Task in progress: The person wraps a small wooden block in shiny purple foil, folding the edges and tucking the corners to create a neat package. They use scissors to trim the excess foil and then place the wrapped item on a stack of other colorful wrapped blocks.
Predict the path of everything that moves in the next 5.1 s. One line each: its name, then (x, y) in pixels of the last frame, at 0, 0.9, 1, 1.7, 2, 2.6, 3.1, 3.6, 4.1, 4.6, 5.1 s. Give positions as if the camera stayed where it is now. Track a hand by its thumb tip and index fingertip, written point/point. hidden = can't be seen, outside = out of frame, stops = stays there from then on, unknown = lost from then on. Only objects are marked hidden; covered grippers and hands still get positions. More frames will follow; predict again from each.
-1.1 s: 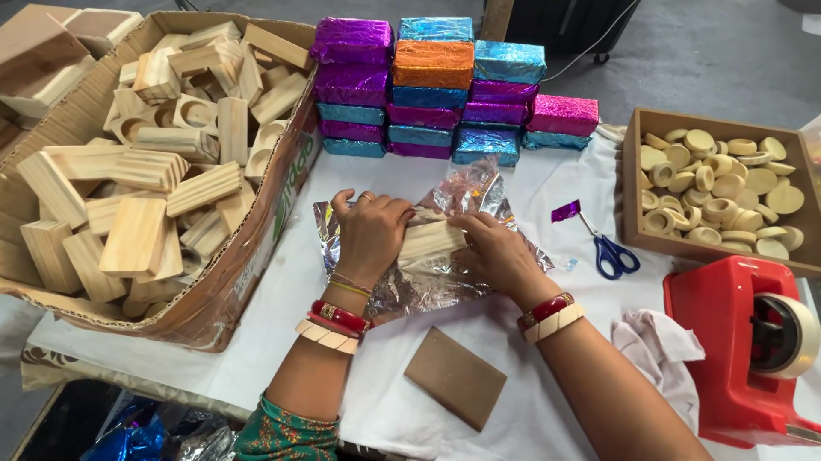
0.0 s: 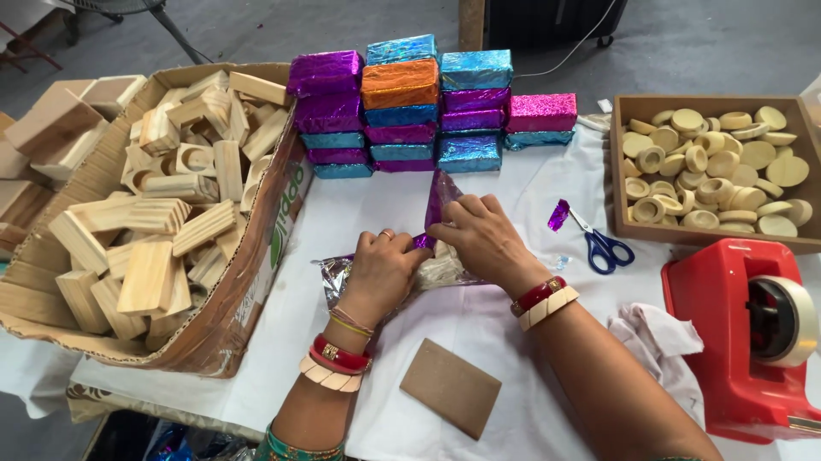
purple and silver foil sheet: (421, 250) (425, 266) (428, 267) (425, 270) (427, 260) (422, 265) (425, 265) (427, 272) stops
small pale wooden block: (436, 262) (420, 266) (418, 264) (416, 261) (424, 263) hidden hidden (427, 275) stops
left hand: (415, 259)/(426, 256) (387, 290)/(389, 233) (357, 273)/(383, 235) (386, 291)/(386, 266) (396, 279)/(400, 236) (386, 282)/(402, 284) (389, 294)/(401, 289) (406, 288)/(416, 282) (408, 322)/(417, 251) (355, 312)/(379, 262) (393, 278)/(391, 274)
right hand: (451, 238)/(434, 231) (470, 220)/(457, 218) (474, 216)/(463, 219) (465, 252)/(439, 225) (456, 247)/(445, 242) (458, 263)/(444, 260) (460, 266)/(453, 266) (469, 261)/(462, 262) stops

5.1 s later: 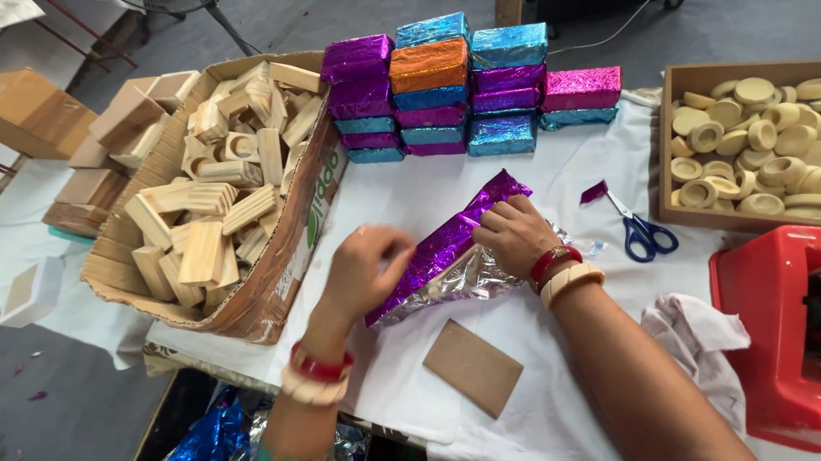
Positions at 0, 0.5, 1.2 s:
left hand: (410, 255)/(408, 251) (459, 248)/(440, 226) (447, 257)/(427, 225)

